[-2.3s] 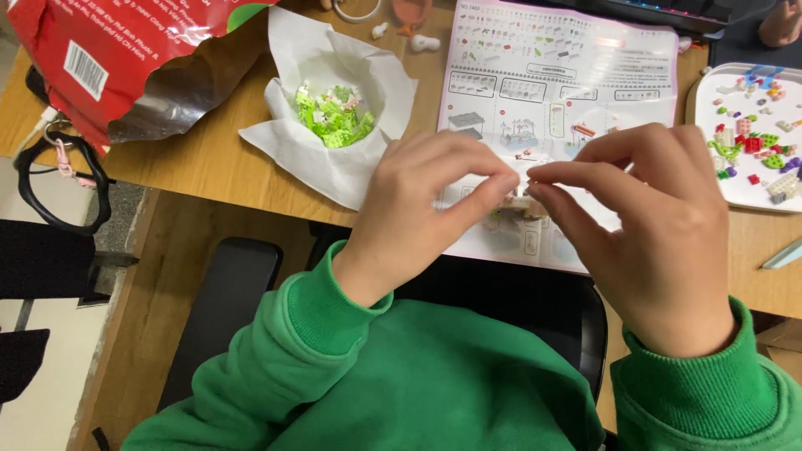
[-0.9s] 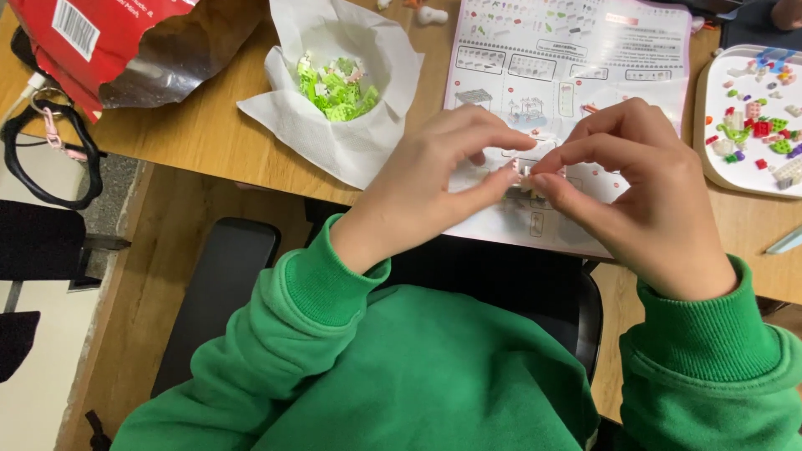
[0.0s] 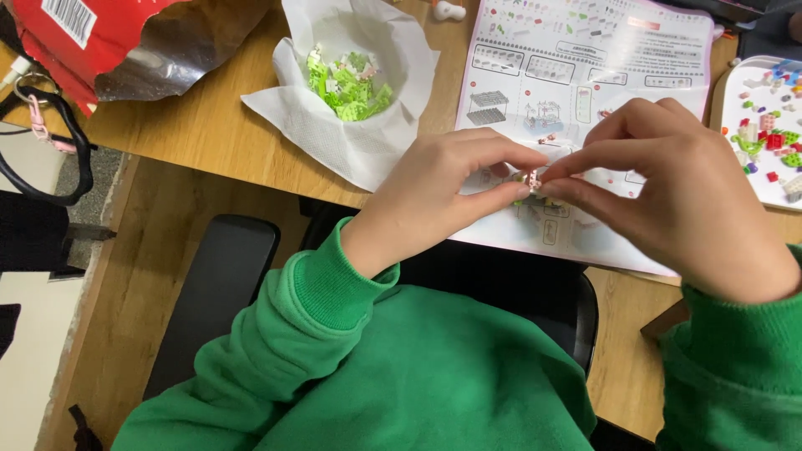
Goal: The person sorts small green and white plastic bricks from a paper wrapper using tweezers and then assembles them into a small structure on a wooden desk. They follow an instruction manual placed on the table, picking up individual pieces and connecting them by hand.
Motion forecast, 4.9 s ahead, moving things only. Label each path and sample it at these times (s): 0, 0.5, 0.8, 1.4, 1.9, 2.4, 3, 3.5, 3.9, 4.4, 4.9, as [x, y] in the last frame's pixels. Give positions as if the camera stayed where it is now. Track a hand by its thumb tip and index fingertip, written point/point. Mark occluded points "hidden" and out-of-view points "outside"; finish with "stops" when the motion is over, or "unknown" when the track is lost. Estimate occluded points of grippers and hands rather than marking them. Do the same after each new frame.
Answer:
small pink and white brick model: [531, 188] [564, 187] [562, 184] [588, 199] [588, 199] [553, 202] [546, 215] [542, 209] [537, 196] stops
tiny pale pink brick: hidden [543, 141] [567, 130] [606, 159] [597, 163] [546, 181] [542, 181] [537, 178] [539, 180] [539, 182] hidden
left hand: [529, 190]/[549, 165] [529, 192]/[544, 184] [537, 194]/[553, 170] [597, 174]/[601, 168] [594, 171]/[598, 168] [547, 188]/[551, 176] [547, 203]/[543, 186] [538, 200]/[538, 186] [536, 194]/[534, 183] [535, 190]/[534, 183] [533, 185]/[533, 183]
right hand: [553, 192]/[550, 170] [557, 143]/[555, 128] [576, 135]/[572, 126] [609, 167]/[620, 152] [600, 165]/[607, 156] [557, 193]/[560, 179] [550, 189]/[548, 178] [544, 190]/[547, 177] [555, 186]/[549, 181] [554, 189]/[557, 172] [578, 166]/[600, 190]

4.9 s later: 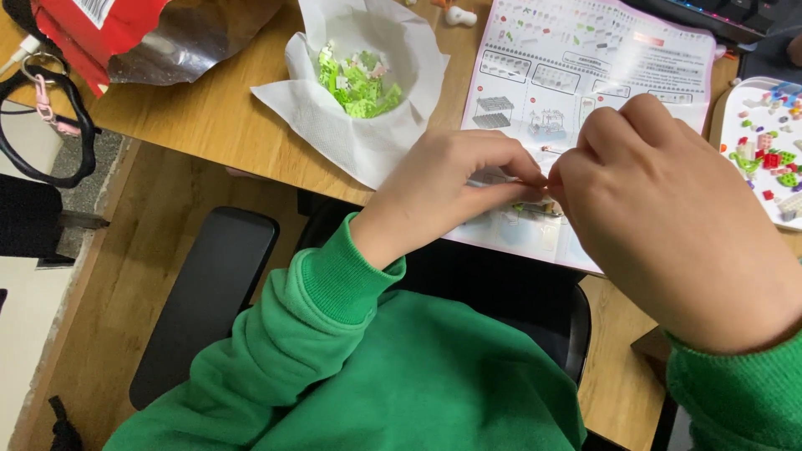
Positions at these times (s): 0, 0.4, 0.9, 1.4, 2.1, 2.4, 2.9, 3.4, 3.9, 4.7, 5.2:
small pink and white brick model: [538, 204] [541, 207] [568, 195] [575, 189] [577, 187] [575, 189] [577, 186] [578, 185] [575, 187] [550, 193] [566, 191]
tiny pale pink brick: hidden hidden hidden [543, 146] [661, 172] [665, 172] [612, 175] [645, 183] [580, 184] [557, 181] hidden
left hand: [540, 194]/[540, 191] [543, 195]/[542, 192] [542, 198]/[559, 185] [550, 188]/[556, 185] [544, 197]/[556, 183] [546, 194]/[550, 186] [548, 193]/[556, 185] [544, 192]/[556, 184] [545, 192]/[556, 182] [545, 195]/[549, 187] [548, 199]/[548, 177]
right hand: [583, 177]/[604, 202] [557, 198]/[565, 180] [577, 139]/[568, 128] [555, 154]/[547, 141] [661, 177]/[669, 172] [670, 179]/[673, 183] [622, 181]/[624, 183] [652, 189]/[656, 189] [586, 188]/[589, 185] [557, 190]/[566, 185] [592, 148]/[586, 141]

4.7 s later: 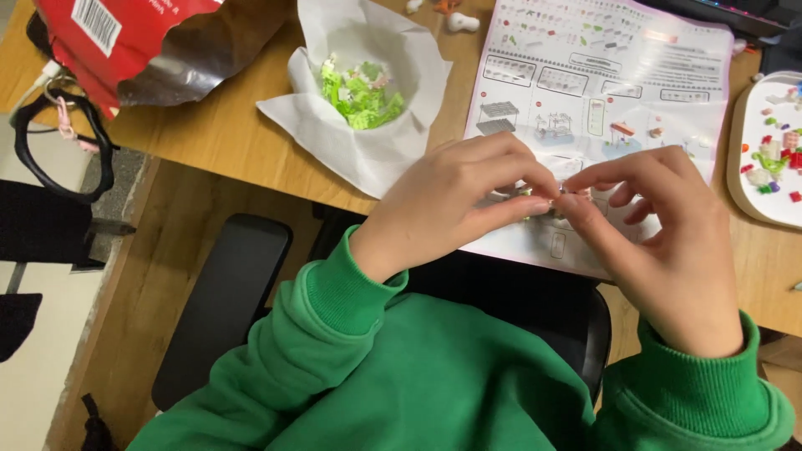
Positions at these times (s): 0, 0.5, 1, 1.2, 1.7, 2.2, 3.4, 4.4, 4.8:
small pink and white brick model: [551, 203] [564, 201] [565, 200] [566, 198] [564, 201] [548, 201] [564, 204] stops
tiny pale pink brick: hidden hidden [535, 139] [552, 133] [618, 184] [558, 198] [549, 201] hidden hidden
right hand: [561, 198]/[570, 193] [597, 155]/[591, 148] [556, 142]/[544, 134] [567, 139]/[560, 132] [629, 182]/[614, 182] [572, 204]/[571, 192] [556, 209]/[558, 192] [608, 232]/[623, 185] [574, 204]/[585, 187]

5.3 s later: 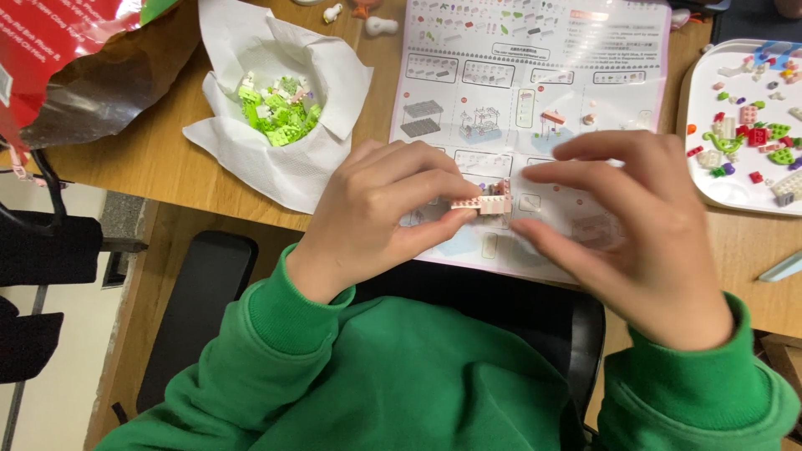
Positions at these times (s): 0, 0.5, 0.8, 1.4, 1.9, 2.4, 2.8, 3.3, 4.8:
small pink and white brick model: [485, 200] [473, 183] [476, 183] [476, 183] [476, 185] [478, 184] [471, 193] [466, 183] [473, 182]
left hand: [471, 208]/[468, 198] [462, 185]/[456, 178] [463, 183]/[459, 176] [461, 189]/[459, 180] [462, 189]/[460, 181] [464, 187]/[462, 181] [460, 195]/[458, 189] [456, 188]/[456, 181] [461, 191]/[462, 169]
right hand: [518, 225]/[531, 176] [555, 235]/[567, 192] [552, 243]/[555, 208] [572, 256]/[568, 220] [580, 253]/[581, 220] [584, 249]/[583, 218] [595, 216]/[584, 187] [579, 140]/[560, 116] [575, 159]/[563, 144]

